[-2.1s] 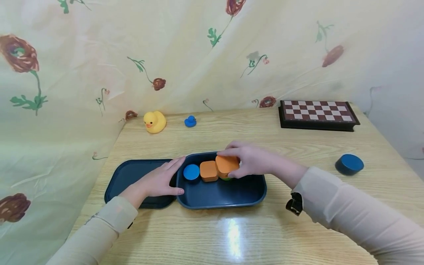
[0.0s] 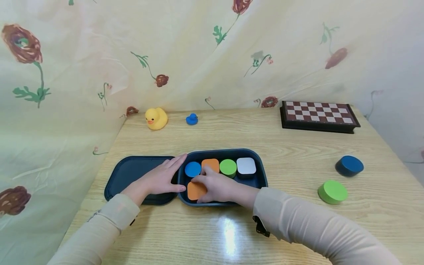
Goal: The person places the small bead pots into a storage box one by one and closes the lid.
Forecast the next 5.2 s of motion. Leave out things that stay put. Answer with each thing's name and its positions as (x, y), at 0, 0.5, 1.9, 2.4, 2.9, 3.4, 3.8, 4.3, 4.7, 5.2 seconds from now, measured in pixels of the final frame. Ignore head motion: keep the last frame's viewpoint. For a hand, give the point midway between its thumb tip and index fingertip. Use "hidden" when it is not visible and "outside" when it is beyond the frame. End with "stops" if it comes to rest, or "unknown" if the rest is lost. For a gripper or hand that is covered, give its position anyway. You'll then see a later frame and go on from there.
green round bead pot: (333, 192) (333, 192) (333, 192) (333, 192) (333, 192) (332, 191) (331, 192) (317, 177) (302, 168) (289, 161)
right hand: (201, 192) (200, 190) (255, 172) (291, 173) (321, 180) (330, 190) (332, 193) (318, 177) (304, 169) (290, 163)

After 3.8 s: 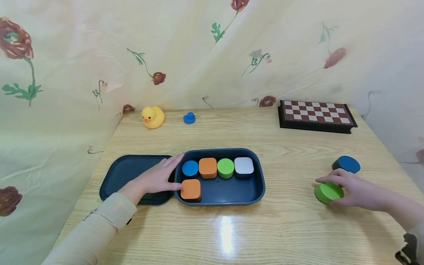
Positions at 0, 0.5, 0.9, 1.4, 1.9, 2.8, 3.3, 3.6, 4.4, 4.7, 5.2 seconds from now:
green round bead pot: (329, 193) (314, 177) (300, 169) (287, 162) (260, 167) (222, 179) (215, 185) (214, 188) stops
right hand: (329, 193) (315, 178) (301, 169) (288, 163) (261, 167) (223, 181) (216, 187) (216, 190) (216, 190) (221, 184) (236, 175)

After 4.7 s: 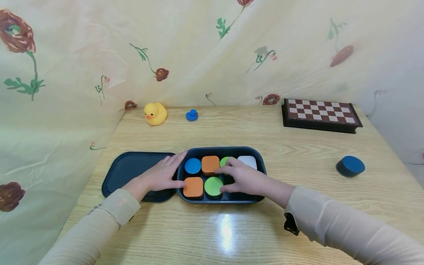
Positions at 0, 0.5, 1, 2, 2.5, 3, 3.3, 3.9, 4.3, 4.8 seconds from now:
blue round bead pot: (350, 166) (350, 166) (350, 166) (350, 166) (350, 166) (350, 166) (348, 166) (330, 157) (313, 154) (289, 154)
right hand: (225, 182) (240, 173) (276, 157) (334, 152) (350, 157) (353, 165) (351, 164) (333, 156) (317, 153) (293, 153)

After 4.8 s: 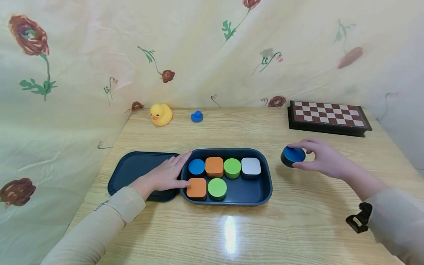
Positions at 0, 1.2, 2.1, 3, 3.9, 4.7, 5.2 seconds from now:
blue round bead pot: (293, 156) (245, 175) (237, 189) stops
right hand: (298, 156) (250, 177) (243, 191) (243, 191) (255, 177) (289, 157) (276, 151)

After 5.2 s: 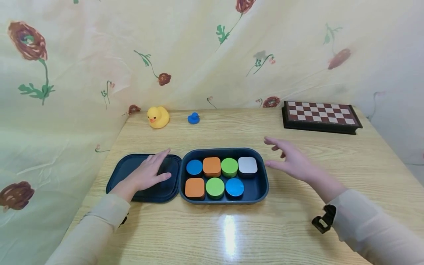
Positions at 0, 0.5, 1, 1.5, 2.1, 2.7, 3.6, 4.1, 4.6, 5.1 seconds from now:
dark blue storage box lid: (144, 178) (144, 178) (144, 178) (144, 178) (144, 178) (144, 178) (144, 178) (145, 177) (145, 178) (137, 171)
left hand: (177, 162) (166, 159) (156, 152) (144, 151) (133, 153) (128, 156) (132, 161) (132, 163) (134, 162) (124, 154)
right hand: (271, 150) (232, 152) (199, 156) (176, 160) (161, 163) (159, 167) (160, 176) (165, 175) (165, 174) (158, 167)

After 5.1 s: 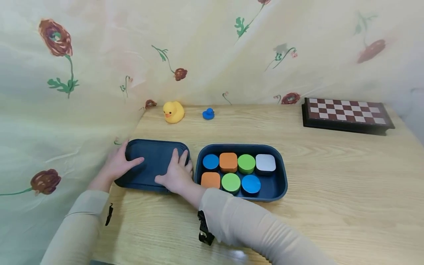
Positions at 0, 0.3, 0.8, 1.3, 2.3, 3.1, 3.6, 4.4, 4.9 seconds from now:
dark blue storage box lid: (153, 165) (152, 156) (167, 131) (205, 116) (241, 117) (244, 127) (244, 132) (241, 139) (242, 146)
left hand: (141, 148) (136, 140) (150, 117) (186, 105) (215, 109) (219, 122) (219, 125) (215, 139) (215, 148)
right hand: (173, 161) (175, 147) (197, 118) (237, 103) (286, 106) (294, 118) (292, 124) (284, 138) (284, 152)

